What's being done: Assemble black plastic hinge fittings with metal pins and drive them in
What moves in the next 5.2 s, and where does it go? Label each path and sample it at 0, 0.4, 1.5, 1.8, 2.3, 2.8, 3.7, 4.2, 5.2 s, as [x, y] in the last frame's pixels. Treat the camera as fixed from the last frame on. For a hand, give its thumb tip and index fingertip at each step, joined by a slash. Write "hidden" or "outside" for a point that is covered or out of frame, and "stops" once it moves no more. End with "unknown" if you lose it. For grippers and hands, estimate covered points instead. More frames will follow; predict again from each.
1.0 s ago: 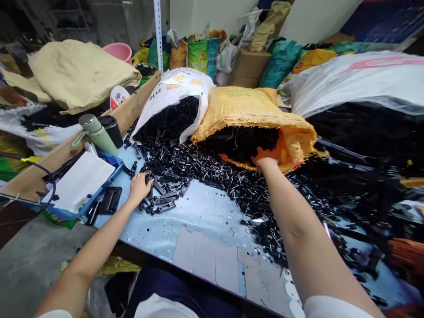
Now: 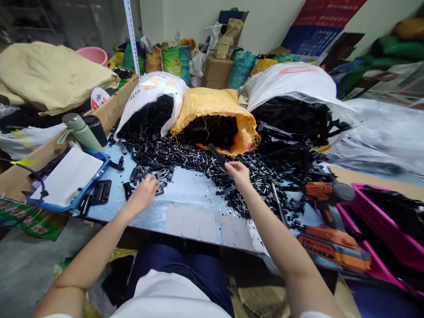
black plastic hinge channel: [217, 157] [200, 216] [200, 218] [195, 207] [193, 210] [194, 210] [194, 210] [195, 209] [187, 213]
short black ball-end link: [156, 184] [185, 211] [187, 204] [186, 212] [186, 224] [185, 222] [186, 225] [187, 226] [179, 232]
left hand: [154, 187]/[157, 187] [183, 214]/[186, 209] [188, 208]/[191, 197] [195, 215]/[204, 211] [187, 217]/[191, 201] [186, 217]/[190, 201] unknown
right hand: [225, 167]/[226, 167] [206, 222]/[203, 208] [199, 213]/[196, 196] [255, 170]/[258, 165] [275, 128]/[297, 119] [272, 158]/[278, 151] unknown

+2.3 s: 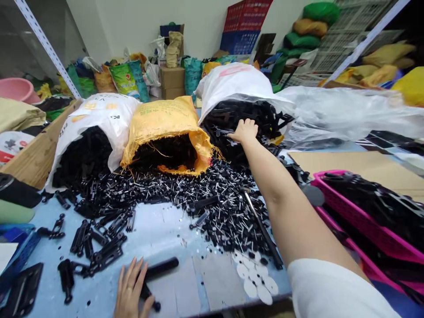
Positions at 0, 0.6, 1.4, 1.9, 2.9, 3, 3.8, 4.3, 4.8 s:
black plastic hinge channel: [159, 269] [160, 267] [160, 267] [161, 266] [152, 274] [152, 273] [152, 276] [148, 283] [146, 284]
short black ball-end link: [150, 299] [150, 294] [151, 299] [152, 302] [143, 315] [145, 313] [146, 313] [144, 314] [142, 314]
long black hinge arm: hidden hidden hidden hidden [194, 221] [194, 212] [191, 254] [181, 278] [180, 275]
right hand: [226, 134]/[242, 122] [233, 166]/[237, 155] unknown

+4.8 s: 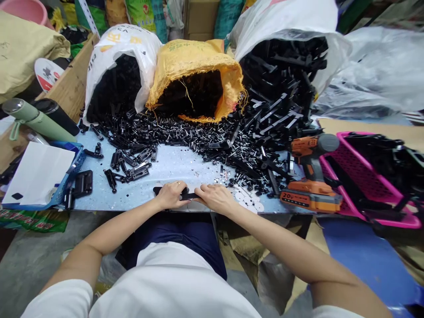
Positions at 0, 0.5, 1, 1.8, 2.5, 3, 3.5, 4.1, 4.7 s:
black plastic hinge channel: [171, 191] [177, 191] [177, 191] [177, 191] [176, 190] [176, 191] [177, 192] [179, 192] [186, 251]
long black hinge arm: [193, 196] [203, 195] [203, 195] [203, 195] [196, 196] [196, 197] [194, 197] [197, 196] [193, 258]
left hand: [191, 203]/[186, 190] [198, 152]/[200, 152] [169, 164]/[171, 161] [174, 165]/[172, 160] [153, 188]/[159, 191] [164, 189]/[164, 189] [188, 204]/[186, 187] [184, 204]/[183, 187] [170, 239]/[192, 233]
right hand: [195, 199]/[200, 194] [209, 154]/[208, 151] [211, 147]/[211, 146] [194, 179]/[201, 179] [191, 188]/[194, 191] [173, 183]/[168, 182] [194, 198]/[192, 184] [199, 198]/[208, 190] [207, 233]/[187, 215]

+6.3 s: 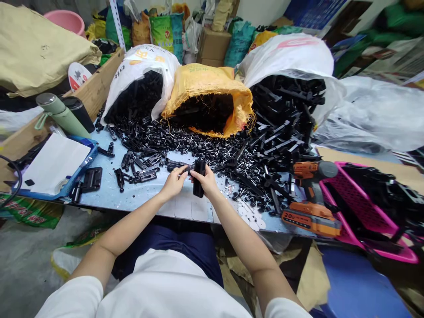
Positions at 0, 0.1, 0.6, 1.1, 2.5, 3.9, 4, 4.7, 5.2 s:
black plastic hinge channel: [199, 178] [201, 178] [193, 189] [191, 184] [181, 192] [185, 195] stops
short black ball-end link: [184, 171] [182, 173] [180, 180] [181, 183] hidden [173, 205] stops
long black hinge arm: hidden hidden hidden hidden [236, 157] [209, 201] stops
left hand: [187, 172]/[188, 166] [184, 171]/[185, 167] [181, 181]/[183, 172] [185, 186]/[188, 177] [186, 196]/[189, 190] [197, 177]/[196, 167] [188, 157]/[188, 153] [167, 184]/[168, 185] [169, 191]/[170, 193]
right hand: [192, 170]/[195, 167] [193, 173]/[196, 167] [193, 176]/[187, 170] [190, 187]/[185, 173] [234, 167]/[233, 162] [207, 205]/[209, 201] [209, 194]/[209, 191] [198, 164]/[196, 162] [202, 193]/[201, 196]

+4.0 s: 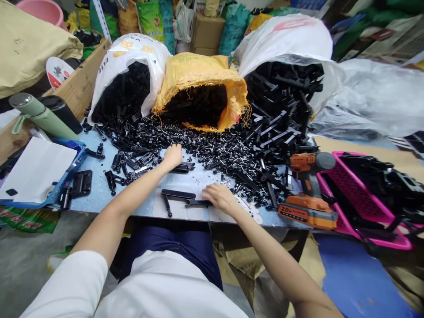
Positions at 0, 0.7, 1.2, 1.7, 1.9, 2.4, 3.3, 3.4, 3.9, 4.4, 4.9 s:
black plastic hinge channel: [179, 194] [179, 194] [180, 196] [181, 196] [181, 192] [183, 196] [196, 232] [185, 197] [175, 166] stops
long black hinge arm: [199, 204] [199, 204] [199, 204] [194, 205] [198, 198] [205, 199] [202, 240] [192, 202] [178, 169] [174, 170] [174, 170]
black plastic hinge channel: hidden hidden hidden hidden hidden hidden hidden hidden hidden [204, 145] [193, 189]
short black ball-end link: hidden hidden hidden hidden hidden hidden hidden hidden hidden [111, 142] [172, 180]
left hand: [181, 155]/[181, 151] [158, 186]/[160, 186] [161, 193]/[164, 194] [181, 209]/[184, 194] [186, 193]/[180, 190] [185, 187]/[177, 191] [189, 245]/[197, 216] [189, 216]/[191, 197] [171, 161]/[168, 152] [125, 144]/[119, 143] [171, 183]/[177, 173]
right hand: [203, 193]/[204, 190] [192, 162]/[190, 160] [196, 193]/[195, 196] [197, 207]/[195, 195] [200, 202]/[210, 197] [185, 203]/[190, 191] [182, 200]/[180, 189] [194, 174]/[192, 166] [196, 111]/[200, 116] [199, 150]/[195, 144] [192, 191]/[191, 179]

